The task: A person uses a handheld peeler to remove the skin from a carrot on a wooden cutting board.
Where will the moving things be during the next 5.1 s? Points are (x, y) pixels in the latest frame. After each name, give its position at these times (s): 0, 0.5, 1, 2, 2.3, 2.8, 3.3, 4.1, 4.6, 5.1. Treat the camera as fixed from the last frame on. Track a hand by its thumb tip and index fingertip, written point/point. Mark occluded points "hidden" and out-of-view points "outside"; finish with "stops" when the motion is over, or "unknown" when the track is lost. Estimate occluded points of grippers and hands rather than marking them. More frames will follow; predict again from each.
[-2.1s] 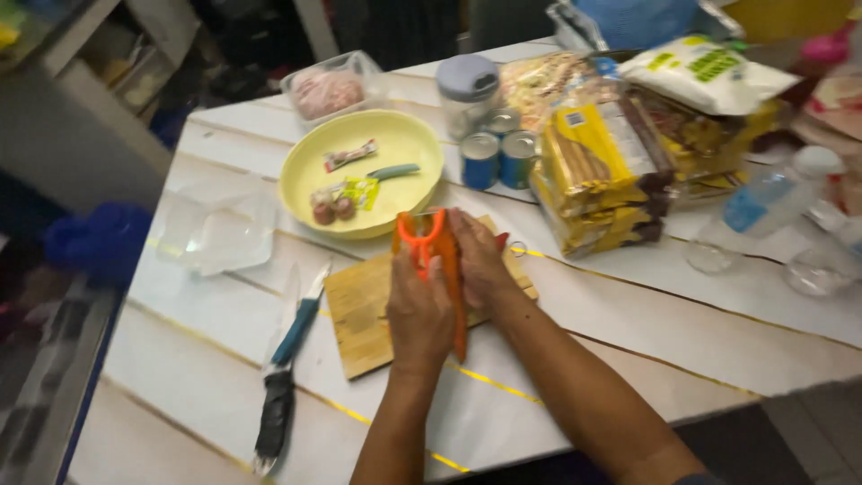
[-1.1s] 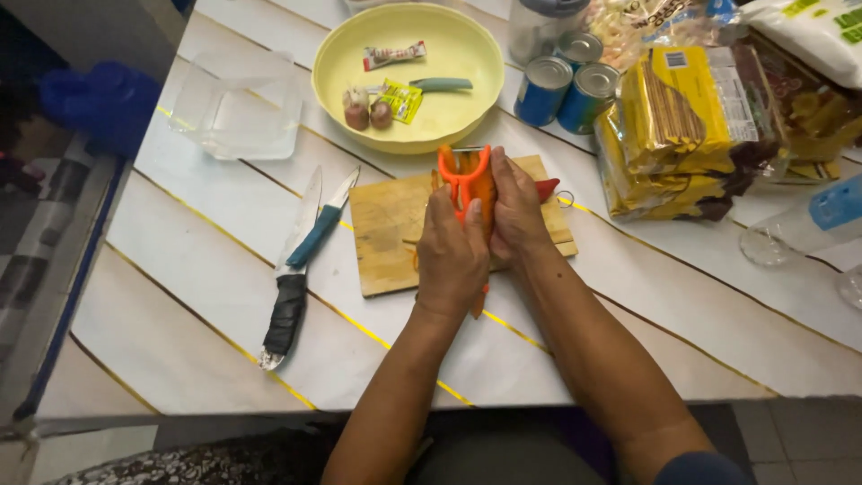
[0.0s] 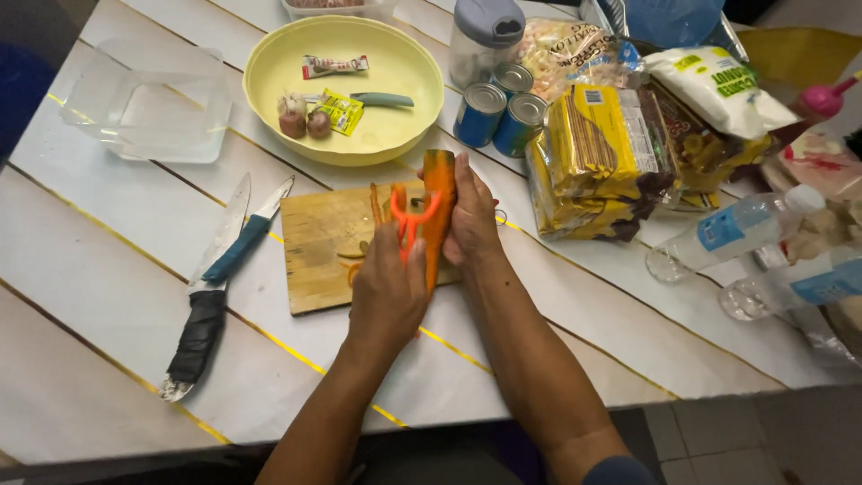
large carrot: (435, 222) (424, 230) (429, 226) (421, 232) (425, 234) (416, 238) (405, 241) (408, 234) (411, 245) (408, 247)
orange Y-shaped peeler: (408, 240) (399, 216) (409, 249) (352, 241) (319, 279) (265, 253) (366, 237) (309, 225) (319, 253) (376, 229)
left hand: (421, 244)/(406, 229) (413, 216)/(396, 200) (418, 249)/(403, 238) (363, 239)/(352, 228) (330, 278)/(310, 265) (274, 259)/(264, 246) (384, 240)/(361, 214) (319, 223)/(303, 207) (328, 249)/(317, 234) (390, 231)/(368, 201)
right hand: (462, 154)/(435, 164) (449, 156)/(419, 162) (456, 157)/(428, 165) (448, 161)/(417, 160) (455, 160)/(417, 161) (443, 163)/(405, 165) (427, 167)/(399, 157) (444, 164)/(417, 158) (426, 173)/(399, 158) (424, 178)/(389, 156)

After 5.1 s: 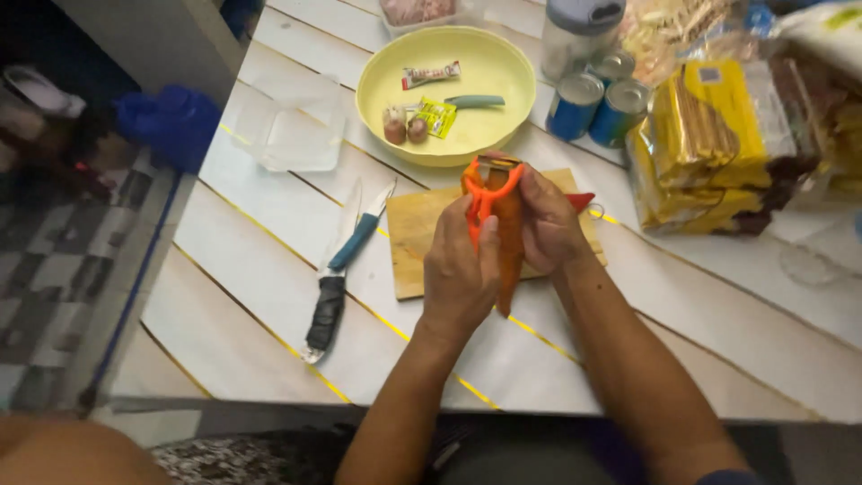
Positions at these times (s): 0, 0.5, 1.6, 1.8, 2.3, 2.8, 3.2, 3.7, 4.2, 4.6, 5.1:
large carrot: (506, 236) (506, 228) (555, 200) (538, 206) (522, 220) (525, 220) (539, 214) (526, 224) (512, 229) (505, 238) (502, 235)
orange Y-shaped peeler: (480, 218) (485, 224) (444, 313) (435, 265) (497, 198) (499, 222) (485, 296) (472, 227) (464, 224) (453, 220) (428, 230)
left hand: (492, 219)/(472, 193) (492, 229)/(476, 205) (453, 318)/(449, 306) (446, 265)/(436, 253) (506, 197)/(494, 172) (507, 219)/(497, 209) (493, 296)/(484, 285) (481, 230)/(470, 211) (473, 225)/(462, 205) (464, 218)/(448, 199) (437, 226)/(423, 208)
right hand: (523, 170)/(489, 152) (521, 169)/(490, 155) (608, 134)/(570, 127) (579, 140)/(537, 140) (552, 151)/(510, 149) (557, 149)/(521, 149) (578, 142)/(536, 138) (553, 153)/(510, 150) (538, 158)/(500, 152) (521, 166)/(502, 168) (525, 168)/(482, 166)

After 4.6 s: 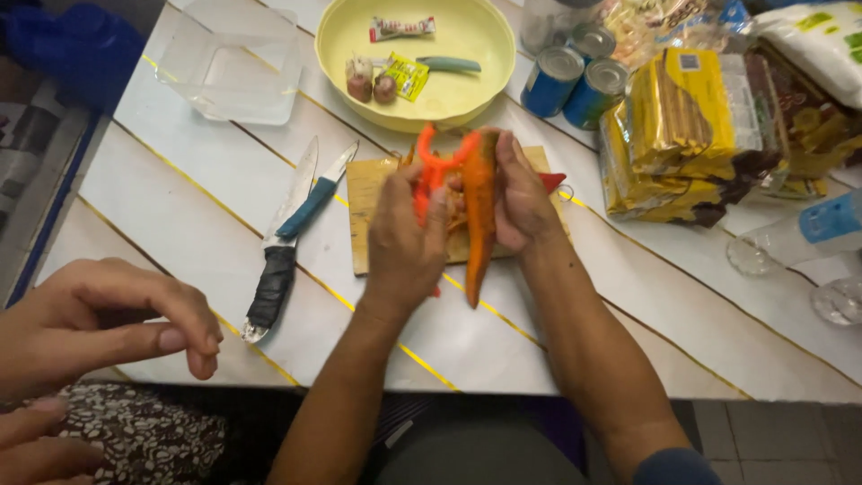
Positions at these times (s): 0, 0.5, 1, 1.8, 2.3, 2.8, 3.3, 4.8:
large carrot: (480, 216) (476, 212) (481, 213) (485, 210) (517, 189) (547, 177) (504, 204) (499, 208)
orange Y-shaped peeler: (427, 191) (399, 201) (451, 189) (461, 198) (471, 280) (430, 308) (489, 183) (436, 232)
left hand: (440, 190)/(423, 166) (410, 196)/(394, 175) (462, 192)/(448, 168) (468, 203)/(458, 186) (481, 284)/(473, 268) (435, 314)/(437, 276) (502, 183)/(485, 164) (461, 228)/(438, 206)
right hand: (504, 137)/(482, 138) (507, 140)/(460, 133) (502, 141)/(456, 130) (511, 134)/(474, 130) (570, 121)/(526, 111) (618, 111)/(570, 92) (536, 130)/(495, 121) (533, 128)/(488, 127)

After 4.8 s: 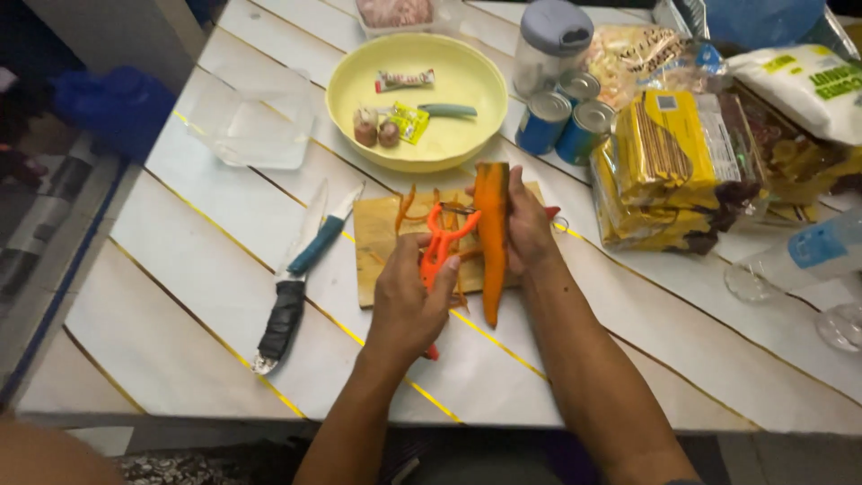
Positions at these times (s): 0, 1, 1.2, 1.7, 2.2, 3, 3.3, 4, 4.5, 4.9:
large carrot: (493, 240) (492, 247) (501, 239) (493, 244) (477, 252) (479, 252) (475, 255) (495, 239) (513, 233) (500, 246)
orange Y-shaped peeler: (432, 263) (456, 252) (443, 310) (411, 290) (438, 246) (458, 224) (453, 243) (454, 293) (414, 322) (455, 259)
left hand: (455, 258)/(434, 239) (468, 250)/(455, 237) (457, 313)/(444, 302) (423, 288)/(413, 278) (453, 247)/(438, 225) (466, 224)/(455, 212) (461, 242)/(451, 232) (465, 293)/(458, 285) (423, 330)/(413, 316) (466, 259)/(455, 241)
right hand: (520, 167)/(480, 167) (515, 167)/(482, 182) (528, 163)/(485, 170) (519, 167)/(473, 171) (502, 166)/(457, 172) (504, 176)/(461, 186) (508, 172)/(463, 180) (541, 165)/(495, 168) (570, 157)/(518, 157) (543, 165)/(491, 166)

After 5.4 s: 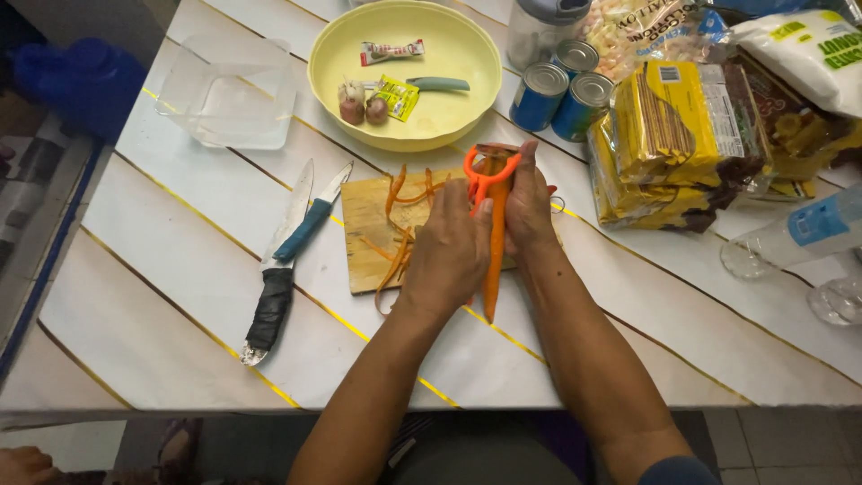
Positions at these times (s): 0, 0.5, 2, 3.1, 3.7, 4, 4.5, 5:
large carrot: (497, 232) (492, 233) (488, 240) (487, 243) (425, 250) (512, 149) (506, 147) (523, 149)
orange Y-shaped peeler: (480, 199) (469, 242) (474, 209) (455, 292) (394, 266) (361, 254) (403, 275) (448, 273)
left hand: (489, 202)/(474, 194) (477, 244)/(463, 238) (484, 212)/(468, 203) (492, 296)/(456, 270) (435, 271)/(408, 248) (370, 248)/(368, 244) (419, 275)/(404, 251) (460, 275)/(443, 248)
right hand: (538, 137)/(481, 152) (536, 141)/(487, 152) (525, 150)/(477, 164) (517, 150)/(474, 173) (399, 233)/(399, 195) (458, 183)/(459, 164) (504, 154)/(478, 152) (502, 159)/(500, 167)

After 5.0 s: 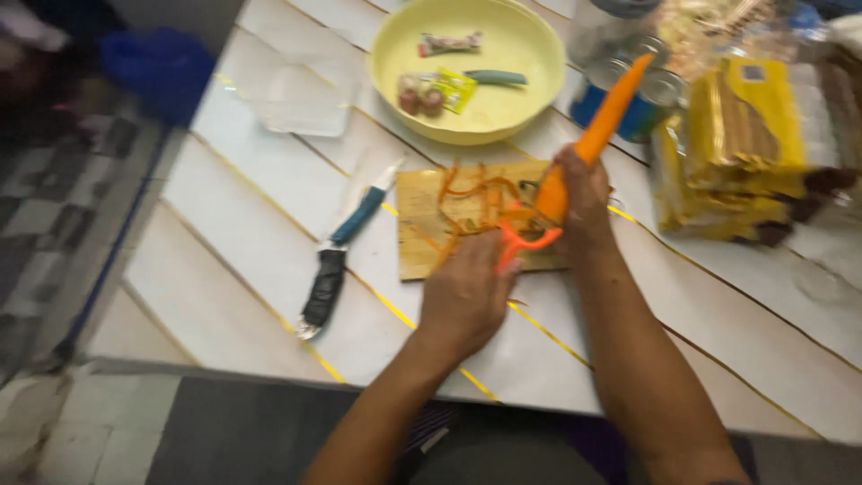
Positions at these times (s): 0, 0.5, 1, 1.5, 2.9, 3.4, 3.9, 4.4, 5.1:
large carrot: (590, 143) (600, 144) (578, 145) (592, 145) (624, 153) (519, 203) (526, 198) (522, 198) (540, 179)
orange Y-shaped peeler: (506, 261) (470, 283) (468, 271) (471, 265) (481, 290) (360, 186) (333, 183) (305, 134) (416, 185)
left hand: (519, 265)/(504, 237) (483, 290)/(466, 275) (478, 275)/(465, 257) (484, 267)/(472, 243) (492, 296)/(485, 281) (373, 180)/(363, 174) (354, 173)/(343, 169) (316, 129)/(298, 122) (432, 179)/(424, 169)
right hand: (568, 151)/(563, 160) (611, 128)/(575, 156) (584, 134)/(553, 154) (596, 134)/(578, 149) (659, 125)/(611, 147) (510, 175)/(504, 190) (522, 160)/(514, 179) (512, 172)/(505, 189) (543, 150)/(530, 177)

